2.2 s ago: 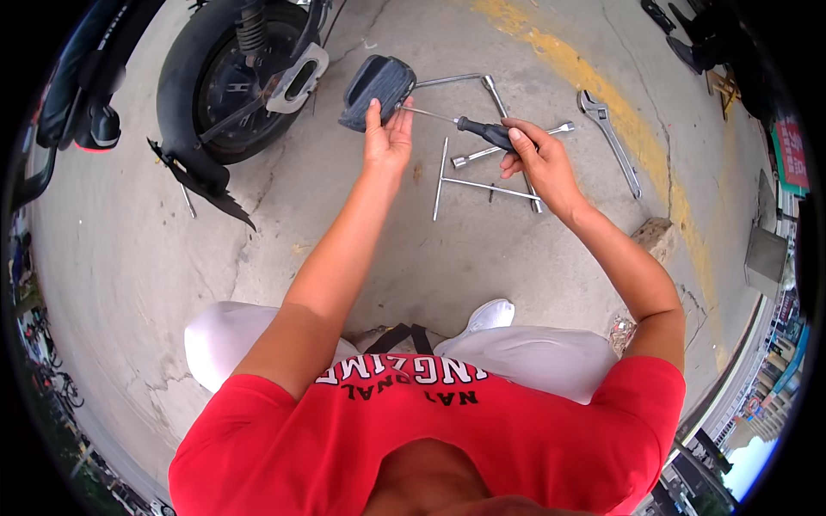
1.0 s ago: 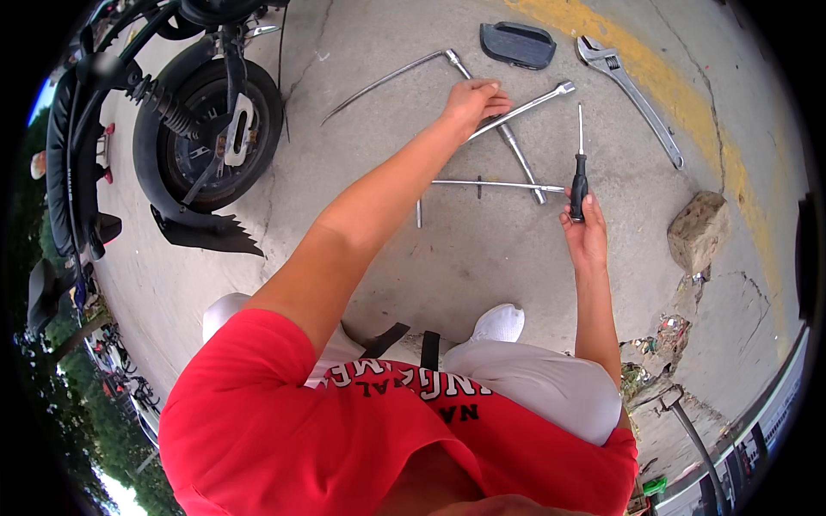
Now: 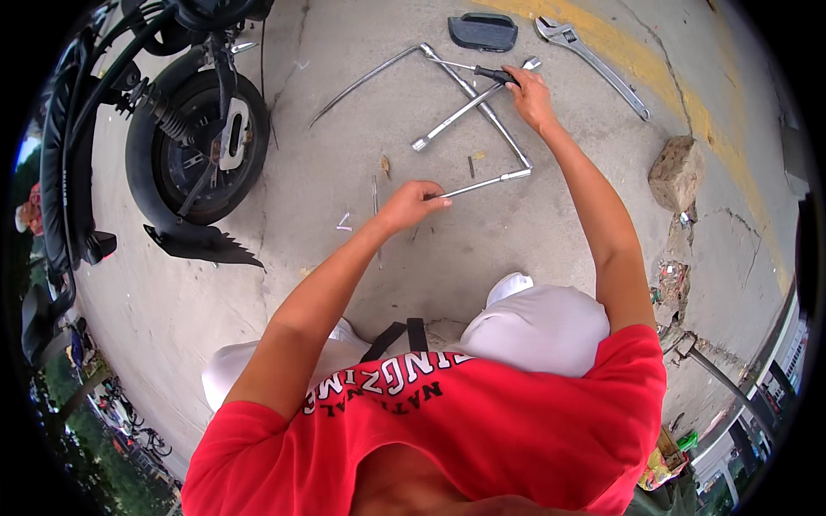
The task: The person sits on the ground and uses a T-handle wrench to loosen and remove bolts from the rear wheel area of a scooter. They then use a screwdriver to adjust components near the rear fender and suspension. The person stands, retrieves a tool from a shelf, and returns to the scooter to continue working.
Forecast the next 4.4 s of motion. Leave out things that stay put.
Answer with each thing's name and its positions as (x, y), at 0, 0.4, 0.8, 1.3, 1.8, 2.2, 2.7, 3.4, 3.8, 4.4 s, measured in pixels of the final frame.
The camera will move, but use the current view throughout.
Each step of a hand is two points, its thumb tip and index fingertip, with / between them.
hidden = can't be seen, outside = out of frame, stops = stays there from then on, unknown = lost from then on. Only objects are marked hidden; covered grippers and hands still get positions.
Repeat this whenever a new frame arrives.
black-handled screwdriver: (483, 71) (459, 59) stops
chrome T-handle socket wrench: (467, 188) (330, 148) (305, 147) (285, 160) (279, 161) (275, 158) (274, 171) (280, 167) (284, 168) (265, 158)
left hand: (448, 200)/(441, 205) (318, 142)/(332, 144) (290, 142)/(307, 137) (271, 149)/(287, 153) (405, 98)/(401, 119) (378, 87)/(391, 124) (311, 190)/(326, 231) (338, 212)/(322, 186) (343, 206)/(341, 209) (373, 105)/(361, 91)
right hand: (510, 84)/(505, 68) (444, 138)/(423, 120) (361, 180)/(359, 180) (333, 176)/(322, 187) (320, 169)/(332, 179) (321, 170)/(323, 185) (338, 199)/(344, 196) (345, 142)/(337, 135) (357, 117)/(349, 128) (287, 206)/(287, 203)

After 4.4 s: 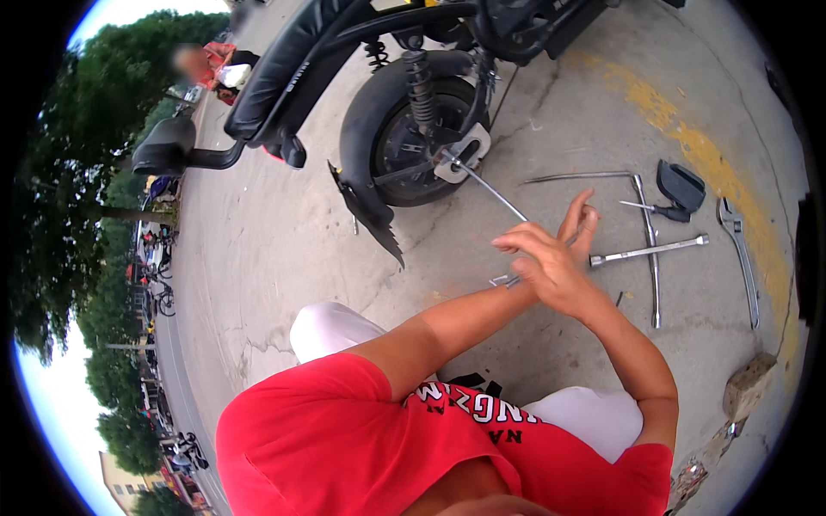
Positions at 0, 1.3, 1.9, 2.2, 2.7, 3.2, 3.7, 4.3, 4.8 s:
chrome T-handle socket wrench: (494, 195) (503, 207) (506, 207) (512, 207) (503, 206) (498, 208) (508, 207) (499, 210) (507, 203)
left hand: (596, 216)/(591, 196) (592, 246)/(578, 197) (537, 288)/(538, 303) (607, 228)/(614, 223) (570, 272)/(570, 202) (564, 278)/(569, 280) (584, 255)/(594, 209) (84, 309)/(178, 358) unknown
right hand: (515, 259)/(507, 252) (622, 207)/(611, 208) (590, 196)/(581, 203) (468, 293)/(481, 281) (581, 201)/(570, 206) (514, 216)/(516, 223) (545, 240)/(528, 254) (549, 256)/(549, 252) (561, 245)/(563, 245)

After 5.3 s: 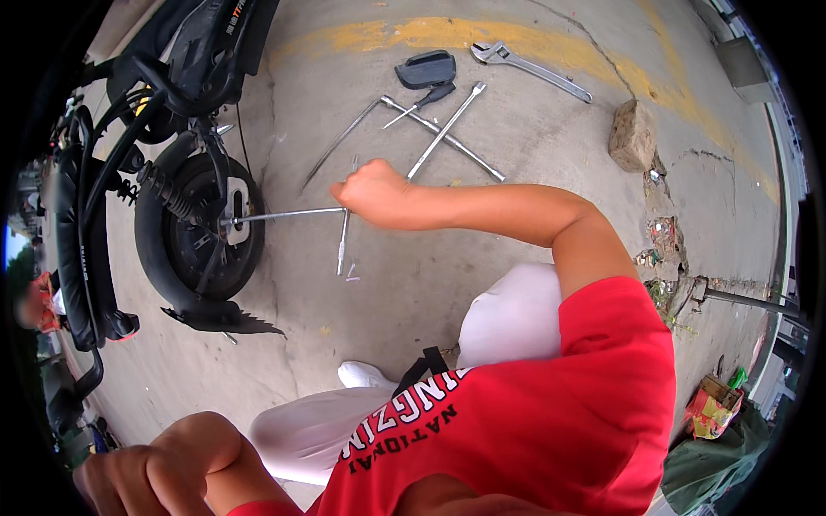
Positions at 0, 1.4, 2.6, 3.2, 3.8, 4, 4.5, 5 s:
right hand: (361, 200)/(356, 196) (342, 188)/(346, 176) (327, 182)/(318, 207) (350, 234)/(334, 223) (313, 213)/(320, 214) (356, 307)/(353, 296) (358, 222)/(352, 209) (377, 263)/(351, 255)

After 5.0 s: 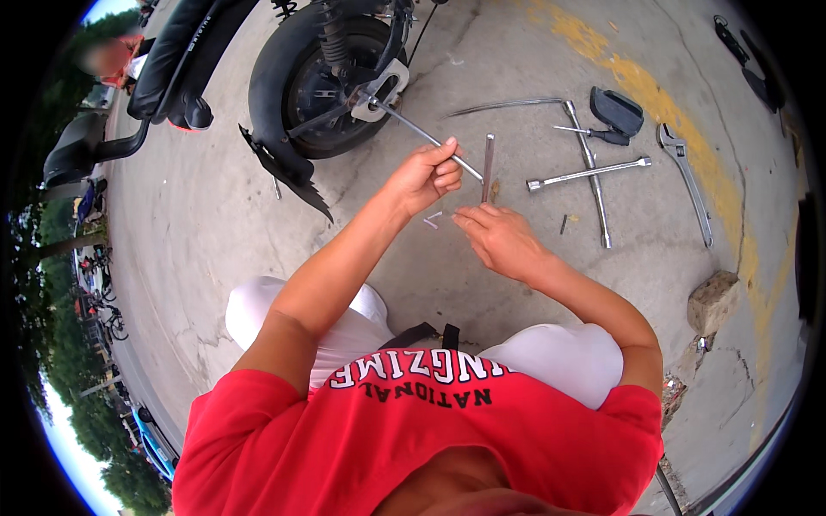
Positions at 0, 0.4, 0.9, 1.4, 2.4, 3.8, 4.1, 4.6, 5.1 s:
chrome T-handle socket wrench: (425, 135) (426, 135) (422, 134) (428, 148) (530, 221) (409, 151) (417, 149) stops
left hand: (453, 138)/(458, 155) (447, 132)/(452, 149) (435, 123)/(444, 145) (425, 130)/(449, 152) (525, 124)/(515, 129) (506, 146)/(484, 157) (505, 146)/(485, 184) (445, 147)/(462, 169) (443, 149)/(453, 167)
right hand: (477, 235)/(461, 211) (476, 272)/(480, 264) (483, 216)/(469, 217) (481, 197)/(468, 205) (551, 260)/(541, 266) (438, 192)/(441, 198) (441, 199)/(443, 200) (472, 187)/(465, 166) (455, 182)/(450, 196)

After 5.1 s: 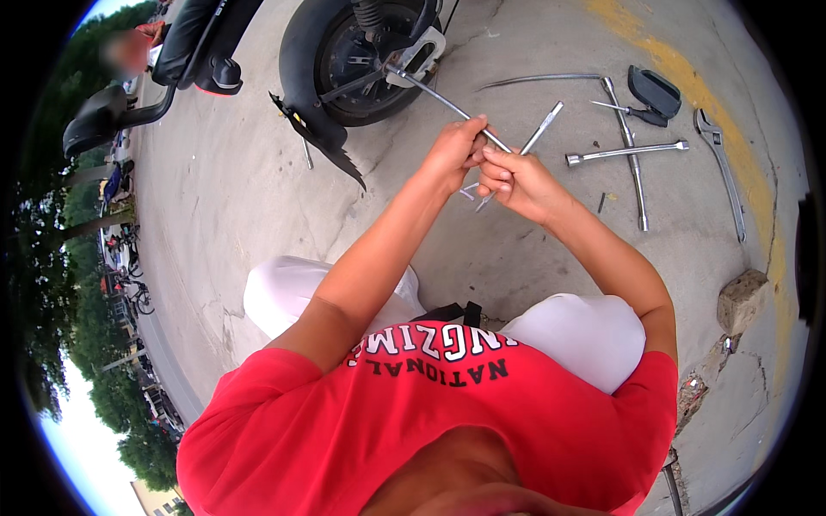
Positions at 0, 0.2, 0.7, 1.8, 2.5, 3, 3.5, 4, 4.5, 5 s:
left hand: (480, 117)/(490, 136) (479, 119)/(484, 139) (488, 121)/(487, 141) (485, 119)/(485, 136) (553, 100)/(546, 133) (499, 180)/(494, 192) (505, 188)/(496, 197) (562, 147)/(561, 128) (528, 165)/(538, 189) (574, 133)/(582, 122)
right hand: (494, 149)/(488, 164) (481, 158)/(485, 161) (516, 172)/(517, 151) (515, 192)/(518, 180) (463, 174)/(458, 182) (520, 160)/(515, 151) (541, 110)/(523, 116) (460, 180)/(466, 177) (546, 114)/(540, 116) (452, 214)/(459, 208)

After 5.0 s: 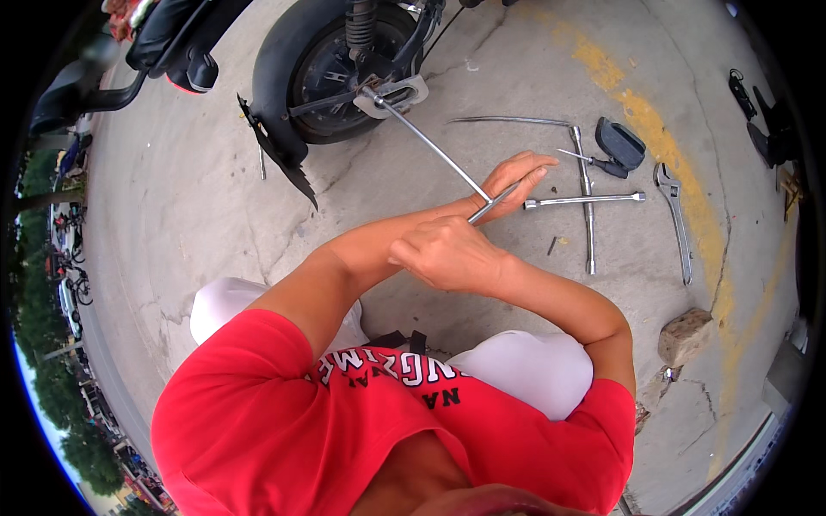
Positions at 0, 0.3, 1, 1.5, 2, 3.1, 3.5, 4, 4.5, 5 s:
chrome T-handle socket wrench: (430, 143) (425, 150) (420, 146) (425, 144) (422, 146) (421, 153) (420, 150) (431, 149) (426, 156) (435, 166)
left hand: (541, 182)/(551, 172) (531, 202)/(548, 180) (472, 170)/(480, 190) (470, 176)/(473, 188) (458, 166)/(456, 181) (452, 160)/(454, 175) (448, 152)/(450, 166) (442, 144)/(442, 158) (430, 137)/(428, 154) (365, 102)/(364, 99)
right hand: (412, 253)/(420, 248) (499, 202)/(485, 226) (469, 199)/(469, 190) (505, 221)/(509, 213) (465, 205)/(466, 193) (501, 215)/(491, 180) (500, 212)/(493, 176) (453, 295)/(450, 281) (454, 229)/(461, 219) (470, 222)/(467, 231)

